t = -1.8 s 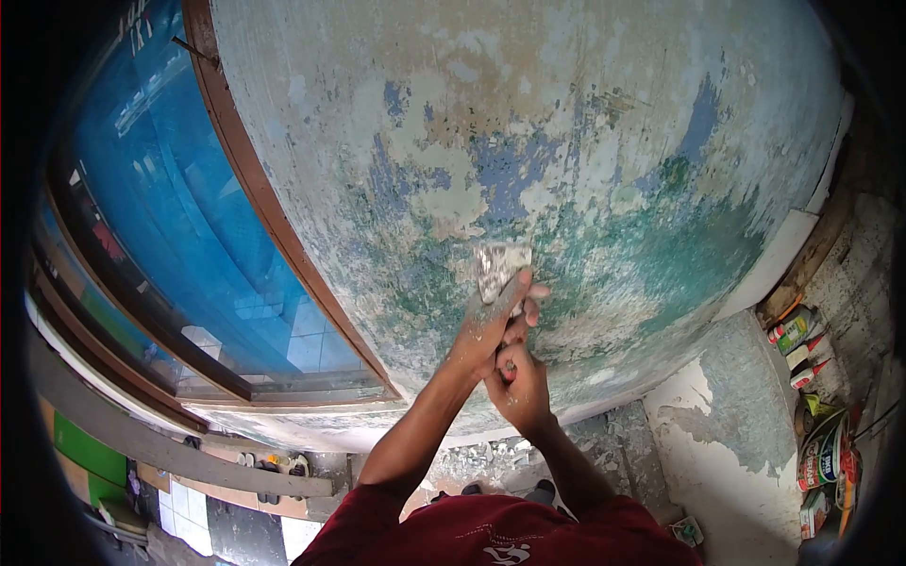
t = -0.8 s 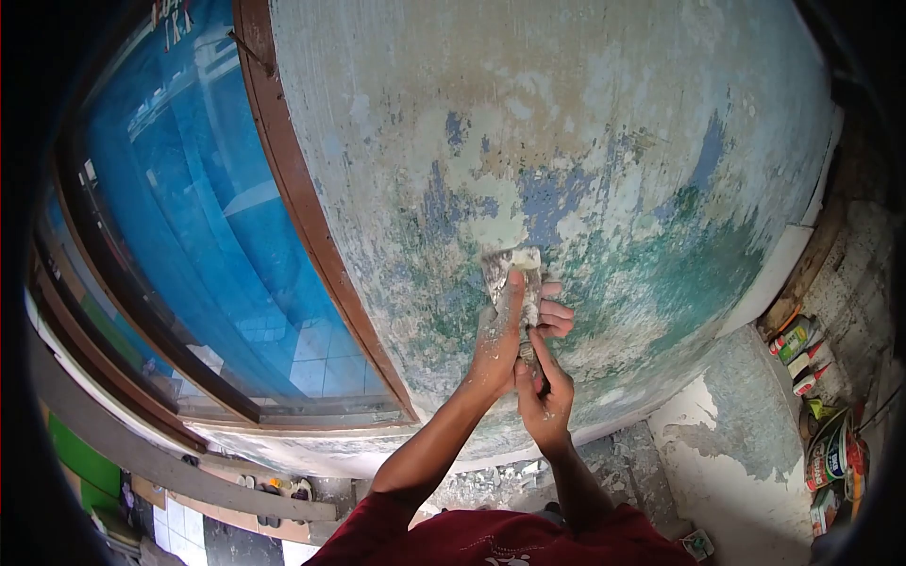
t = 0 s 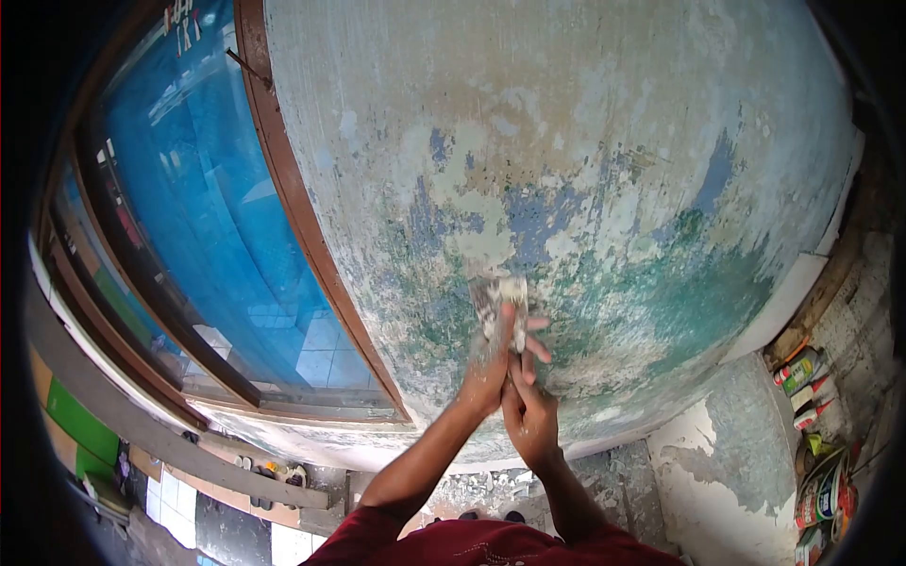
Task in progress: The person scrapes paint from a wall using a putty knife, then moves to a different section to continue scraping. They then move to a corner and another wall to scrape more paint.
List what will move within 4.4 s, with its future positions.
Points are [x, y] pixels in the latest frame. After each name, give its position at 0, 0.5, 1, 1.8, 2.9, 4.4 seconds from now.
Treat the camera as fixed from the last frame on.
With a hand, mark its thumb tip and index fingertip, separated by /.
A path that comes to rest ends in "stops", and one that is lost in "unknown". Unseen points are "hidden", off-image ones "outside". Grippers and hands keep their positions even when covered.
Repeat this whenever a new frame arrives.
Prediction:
metal putty knife: [505, 320] [503, 327] [497, 314] [497, 242] [506, 271] [504, 277]
left hand: [506, 305]/[541, 324] [501, 308]/[535, 330] [494, 296]/[530, 317] [490, 212]/[544, 254] [500, 249]/[548, 282] [499, 246]/[545, 278]
right hand: [510, 390]/[509, 358] [511, 396]/[508, 363] [498, 386]/[500, 352] [505, 339]/[502, 293] [513, 364]/[509, 321] [511, 364]/[506, 331]

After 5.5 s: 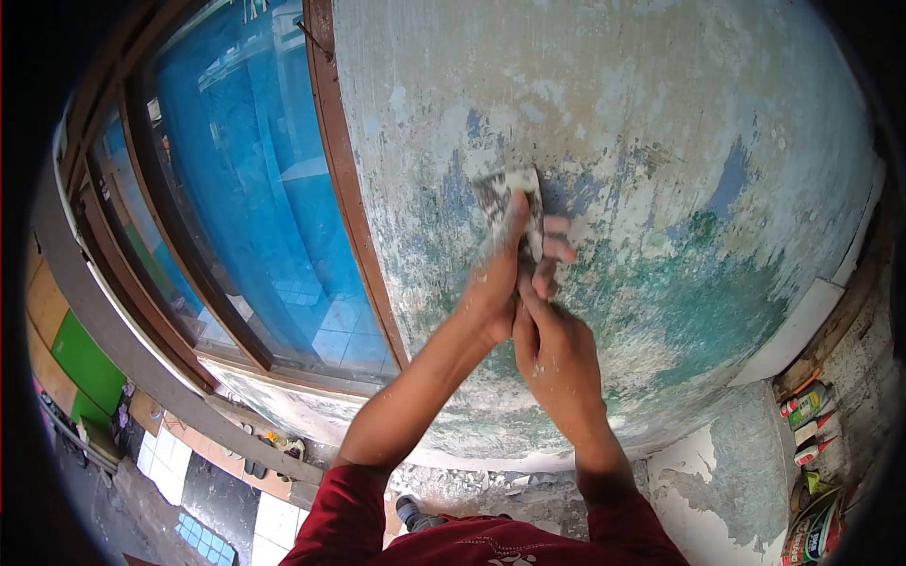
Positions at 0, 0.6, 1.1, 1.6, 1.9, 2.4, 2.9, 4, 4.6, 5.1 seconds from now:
metal putty knife: [520, 231] [523, 216] [517, 204] [511, 220] [502, 190] [486, 172] [476, 164] [440, 254] [497, 306] [522, 302]
left hand: [511, 195]/[560, 227] [518, 183]/[568, 218] [511, 169]/[564, 202] [504, 186]/[555, 218] [494, 155]/[549, 188] [482, 135]/[540, 174] [479, 126]/[526, 173] [439, 221]/[482, 251] [504, 285]/[530, 319] [530, 282]/[552, 319]
right hand: [523, 318]/[521, 279] [527, 301]/[525, 264] [522, 291]/[516, 254] [513, 309]/[511, 267] [506, 286]/[502, 245] [482, 268]/[484, 227] [463, 257]/[471, 210] [435, 328]/[435, 287] [488, 367]/[492, 337] [507, 367]/[513, 336]

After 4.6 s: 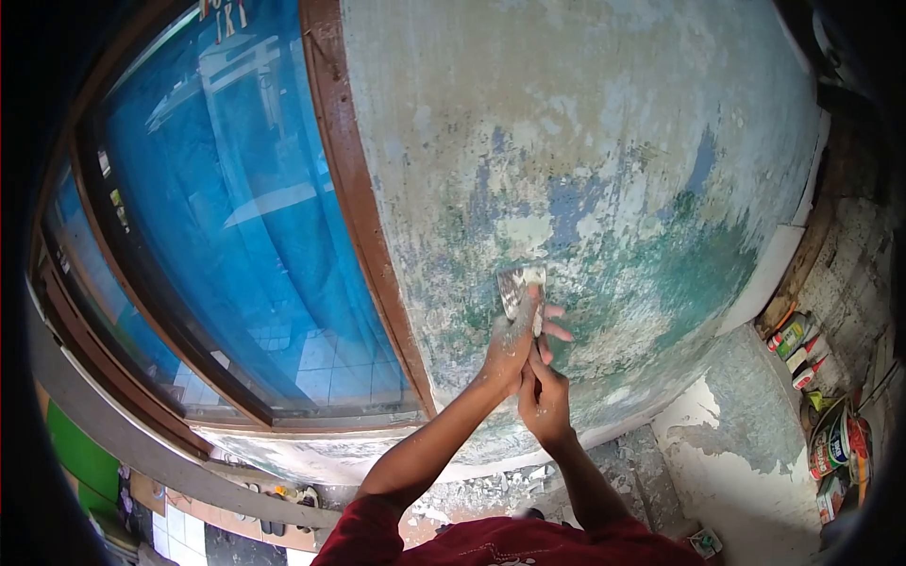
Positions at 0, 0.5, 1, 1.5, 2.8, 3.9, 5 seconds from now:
metal putty knife: [527, 308] [547, 301] [571, 278] [567, 268] [555, 264] [548, 266] [546, 274]
left hand: [534, 288]/[557, 314] [557, 280]/[576, 310] [583, 258]/[598, 290] [577, 246]/[596, 278] [566, 240]/[588, 274] [558, 243]/[580, 276] [553, 248]/[577, 281]
right hand: [529, 367]/[527, 339] [545, 363]/[545, 333] [566, 344]/[566, 313] [568, 334]/[566, 302] [554, 335]/[552, 301] [547, 339]/[545, 306] [543, 342]/[542, 309]

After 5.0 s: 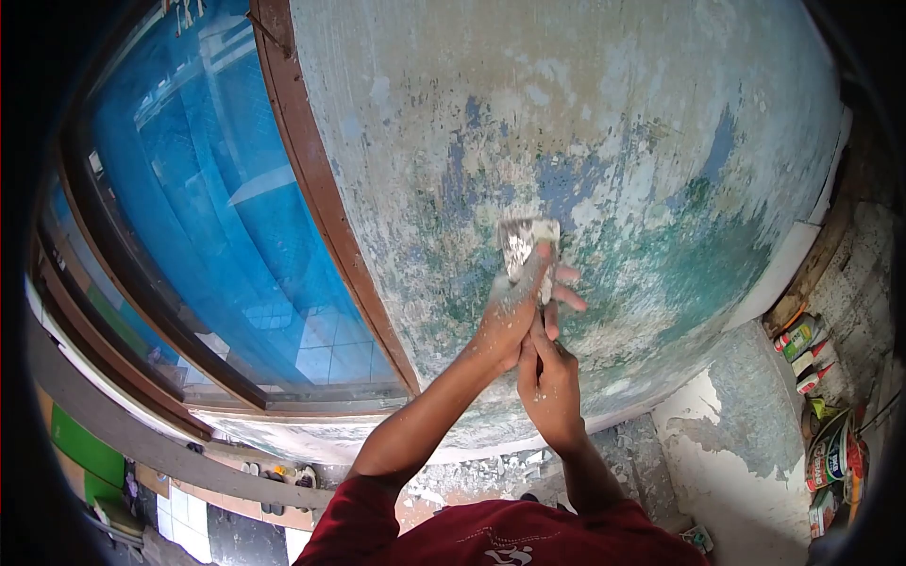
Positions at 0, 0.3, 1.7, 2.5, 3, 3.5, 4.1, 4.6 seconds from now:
metal putty knife: [534, 267] [531, 290] [537, 283] [518, 284] [521, 270] [520, 259] [523, 273] [527, 268]
left hand: [541, 238]/[570, 276] [538, 268]/[566, 301] [547, 262]/[573, 295] [525, 259]/[556, 291] [527, 247]/[560, 279] [524, 234]/[560, 269] [531, 247]/[564, 280] [535, 244]/[567, 278]
right hand: [528, 343]/[529, 307] [528, 361]/[527, 331] [536, 357]/[535, 324] [517, 356]/[516, 320] [521, 352]/[520, 313] stops

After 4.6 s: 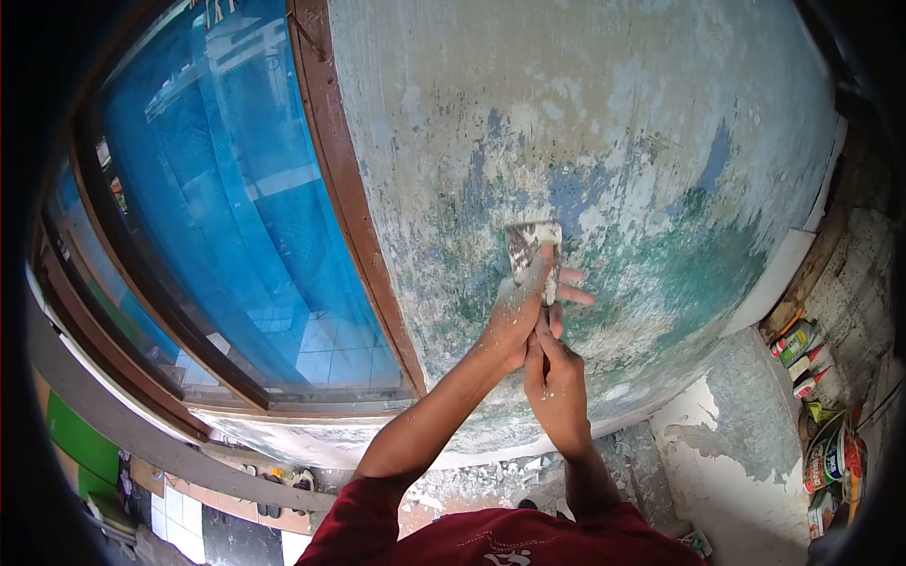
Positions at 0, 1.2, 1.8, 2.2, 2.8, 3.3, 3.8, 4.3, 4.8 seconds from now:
metal putty knife: [538, 269] [487, 427] [484, 448] [428, 460] [474, 459] [486, 420] [550, 310] [534, 328] [510, 349]
left hand: [547, 246]/[575, 279] [486, 417]/[502, 426] [426, 474]/[429, 468] [427, 447]/[440, 440] [442, 440]/[447, 438] [471, 411]/[489, 409] [546, 311]/[568, 320] [535, 327]/[552, 345] [510, 340]/[531, 367]
right hand: [533, 347]/[535, 308] [497, 458]/[499, 433] [489, 470]/[495, 458] [441, 492]/[443, 467] [491, 478]/[503, 470] [502, 454]/[511, 452] [558, 352]/[550, 353] [539, 364]/[527, 370] [516, 388]/[505, 395]

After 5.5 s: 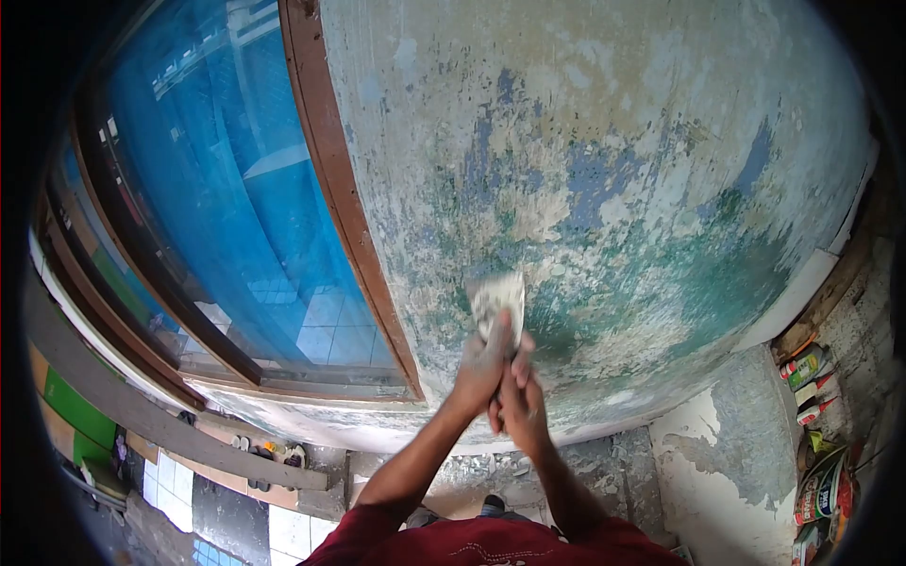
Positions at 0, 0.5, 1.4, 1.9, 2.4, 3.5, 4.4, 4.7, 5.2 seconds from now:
metal putty knife: [501, 320] [504, 308] [466, 390] [467, 440] [466, 377] [529, 428] [466, 474] [445, 470] [347, 476]
left hand: [504, 312]/[526, 345] [504, 296]/[528, 333] [462, 384]/[485, 408] [468, 429]/[481, 444] [460, 369]/[473, 391] [532, 449]/[538, 429] [460, 462]/[472, 471] [425, 443]/[438, 453] [339, 453]/[354, 464]
right hand: [508, 367]/[499, 389] [508, 359]/[498, 381] [473, 427]/[464, 436] [475, 454]/[465, 466] [474, 405]/[471, 414] [513, 469]/[513, 448] [462, 493]/[465, 499] [450, 493]/[456, 492] [356, 499]/[354, 488]

